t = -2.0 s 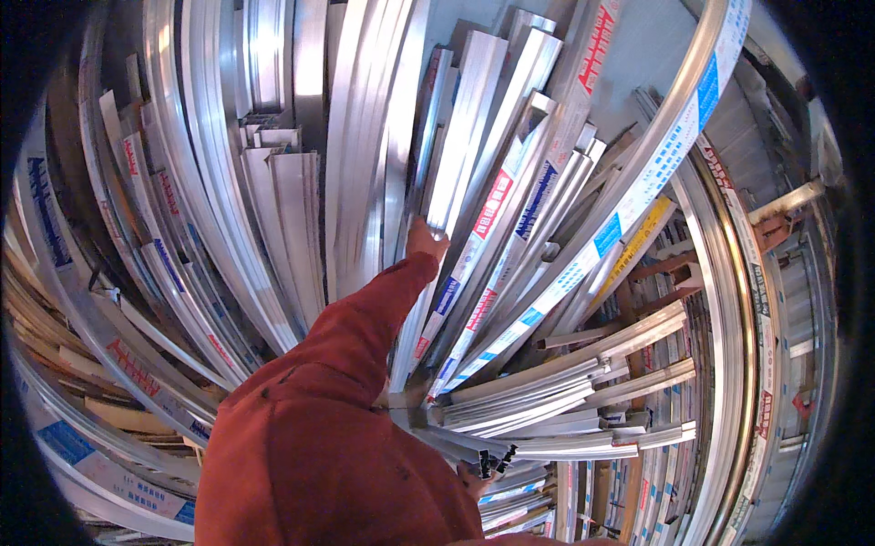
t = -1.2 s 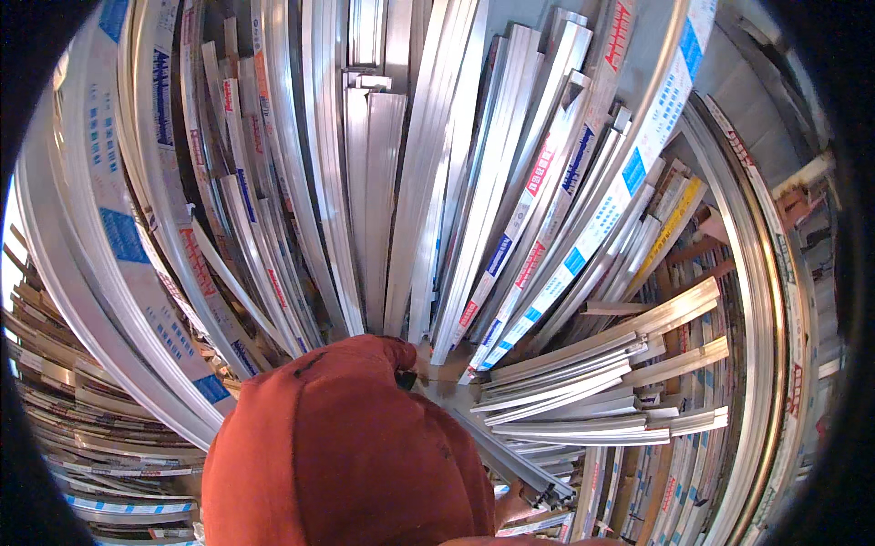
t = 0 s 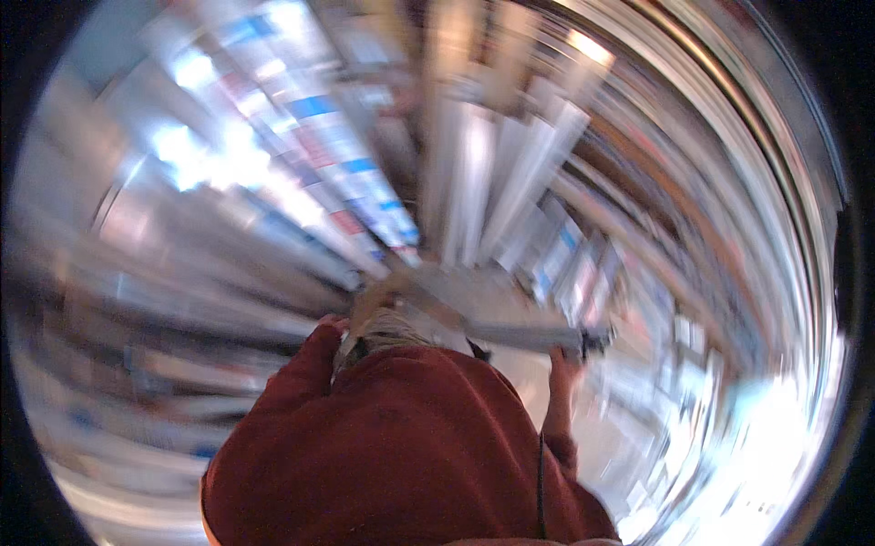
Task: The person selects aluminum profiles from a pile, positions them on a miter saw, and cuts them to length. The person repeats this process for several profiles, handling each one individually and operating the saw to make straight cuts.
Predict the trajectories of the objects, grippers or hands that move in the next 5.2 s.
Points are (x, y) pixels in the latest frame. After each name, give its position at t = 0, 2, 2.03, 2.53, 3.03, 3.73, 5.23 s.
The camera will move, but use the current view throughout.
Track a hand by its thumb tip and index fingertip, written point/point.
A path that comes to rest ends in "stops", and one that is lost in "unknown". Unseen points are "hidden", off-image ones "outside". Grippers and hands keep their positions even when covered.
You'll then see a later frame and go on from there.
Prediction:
grooved silver aluminum profile: (533, 332) outside outside outside outside outside outside
grooved silver aluminum profile: (533, 343) outside outside outside outside outside outside
left hand: (347, 317)/(342, 320) (666, 414)/(663, 407) (673, 418)/(672, 411) (692, 442)/(689, 436) (701, 451)/(700, 446) (721, 484)/(719, 481) outside/(663, 543)
right hand: (551, 347)/(565, 340) outside outside outside outside outside outside

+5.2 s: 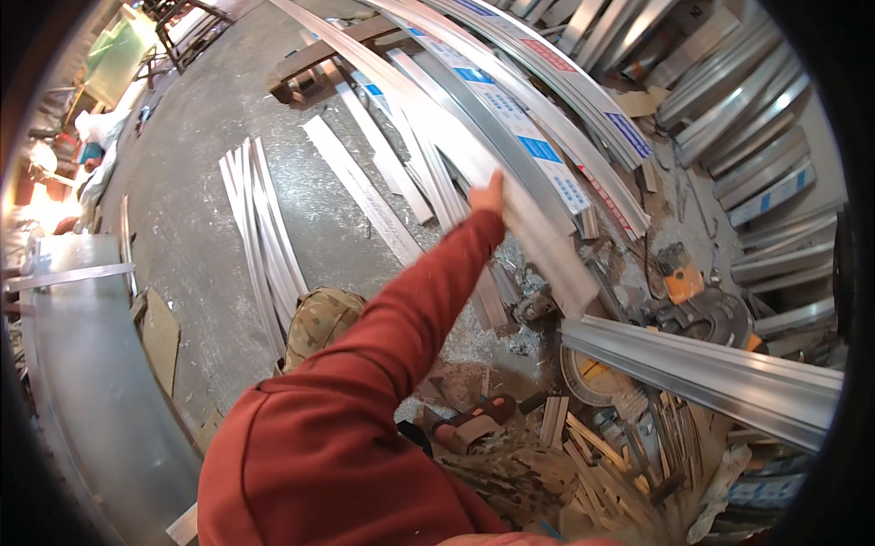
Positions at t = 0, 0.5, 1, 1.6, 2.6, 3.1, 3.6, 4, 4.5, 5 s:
grooved silver aluminum profile: (711, 366) (755, 371) (725, 456) hidden (600, 429) (633, 414) (622, 397) (638, 448) (662, 327) (617, 396)
grooved silver aluminum profile: (700, 389) (738, 394) (702, 453) (468, 355) (482, 372) stops
long plain aluminum profile: (417, 106) (506, 129) stops
left hand: (511, 176)/(501, 188) (599, 411)/(631, 341) (543, 338)/(583, 293) (439, 344)/(463, 330) (533, 344)/(559, 340) (583, 341)/(603, 327) (575, 314)/(579, 287) (561, 360)/(583, 337) (548, 257)/(551, 249) (567, 273)/(546, 273)

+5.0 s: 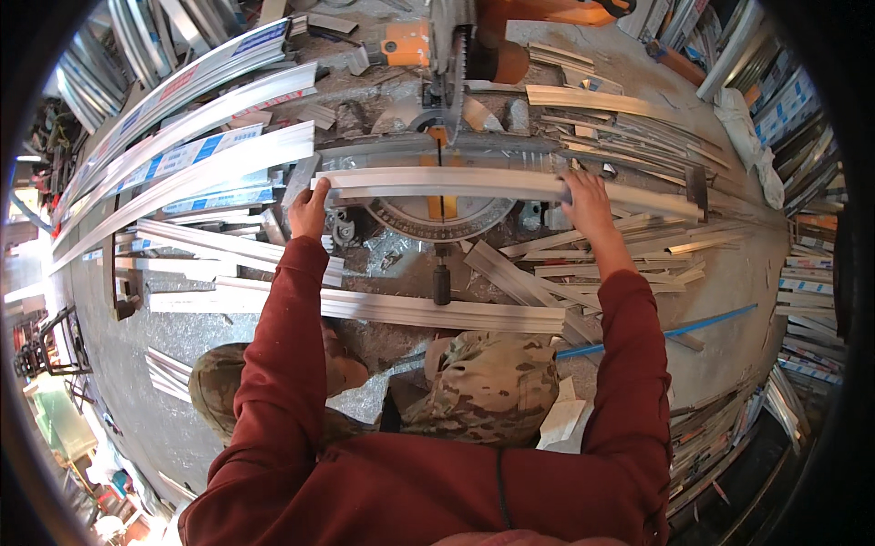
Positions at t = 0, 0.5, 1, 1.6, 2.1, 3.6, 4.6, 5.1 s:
grooved silver aluminum profile: (499, 183) (534, 160) (545, 160) (536, 159) (527, 158) (535, 154) (603, 164) (600, 163)
orange and gray miter saw: (454, 48) (454, 48) (454, 48) (454, 48) (459, 73) (445, 45) (454, 79) (461, 97)
left hand: (316, 182)/(318, 198) (352, 163)/(352, 165) (371, 162)/(369, 163) (345, 83)/(342, 79) (597, 50)/(551, 23) (575, 144)/(553, 113) (559, 195)/(550, 169) (549, 225)/(546, 199)
right hand: (561, 202)/(558, 174) (585, 172)/(583, 151) (579, 169)/(588, 147) (520, 167)/(564, 145) (515, 166)/(556, 145) (515, 165)/(556, 143) (523, 158)/(543, 142) (534, 161)/(549, 148)

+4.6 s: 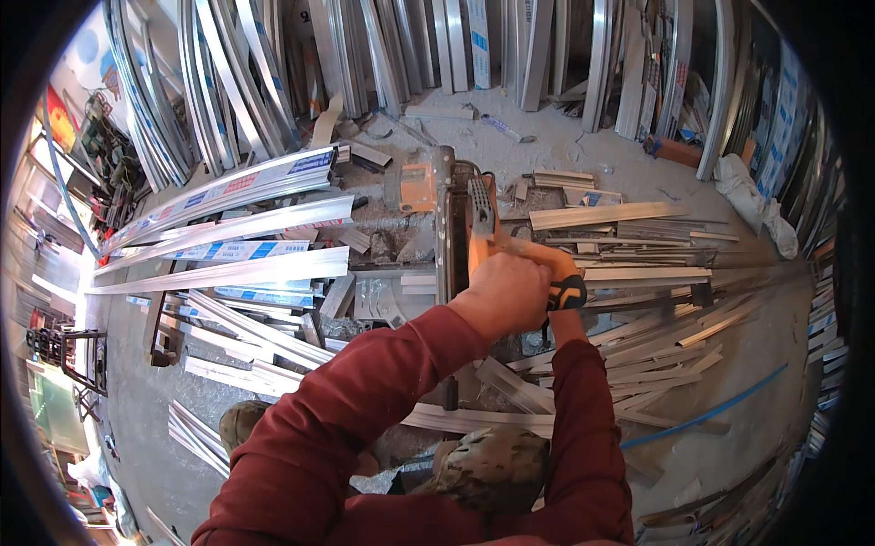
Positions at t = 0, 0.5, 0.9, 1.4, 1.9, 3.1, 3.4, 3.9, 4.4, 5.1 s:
grooved silver aluminum profile: (602, 276) (598, 275) (596, 273) (595, 274) (584, 271) (495, 370) (503, 359) (542, 422) (473, 478) (467, 433)
orange and gray miter saw: (458, 218) (465, 233) (459, 245) (460, 249) (431, 181) (444, 196) (444, 196) (444, 196) (444, 196) (442, 204)
short aluminum offcut: hidden hidden hidden hidden hidden (324, 356) (327, 359) (381, 225) (375, 201) (375, 201)
left hand: (535, 309)/(527, 288) (531, 336)/(528, 314) (522, 343)/(521, 329) (522, 346)/(519, 339) (528, 226)/(519, 210) (328, 366)/(328, 374) (329, 367)/(336, 373) (355, 276)/(341, 271) (415, 389)/(459, 391) (455, 366)/(478, 378)
right hand: (529, 282)/(547, 264) (539, 283)/(553, 269) (541, 279)/(552, 269) (528, 285)/(555, 268) (525, 286)/(555, 262) (521, 391)/(518, 365) (538, 387)/(529, 382) (540, 446)/(549, 424) (486, 457)/(476, 456) (480, 124)/(521, 108)

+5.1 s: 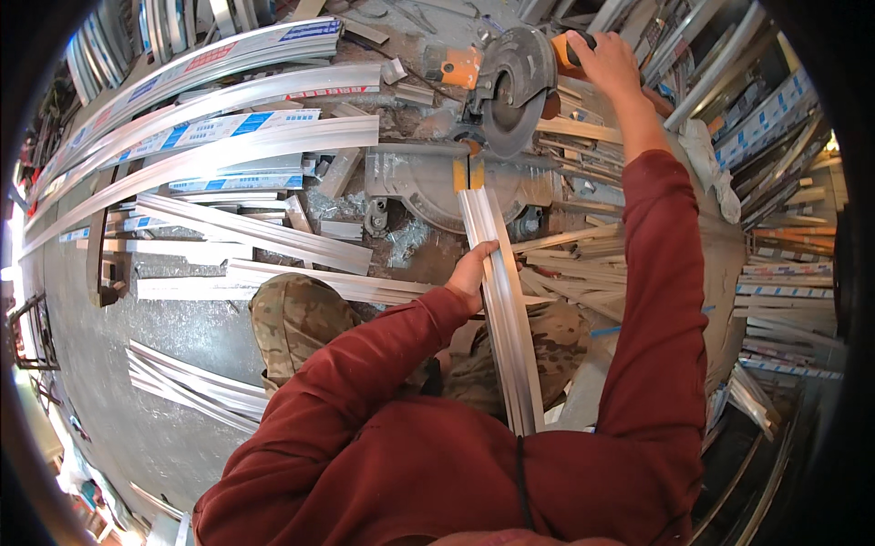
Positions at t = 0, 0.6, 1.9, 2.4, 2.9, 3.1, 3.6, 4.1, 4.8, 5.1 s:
grooved silver aluminum profile: (505, 307) (518, 324) stops
orange and gray miter saw: (510, 89) (516, 115) stops
left hand: (494, 241)/(512, 254) (512, 248)/(524, 262) (517, 239)/(529, 252) stops
right hand: (569, 36)/(593, 36) (564, 89)/(587, 108) (563, 103)/(583, 124) (564, 103)/(582, 117) (565, 95)/(585, 119) stops

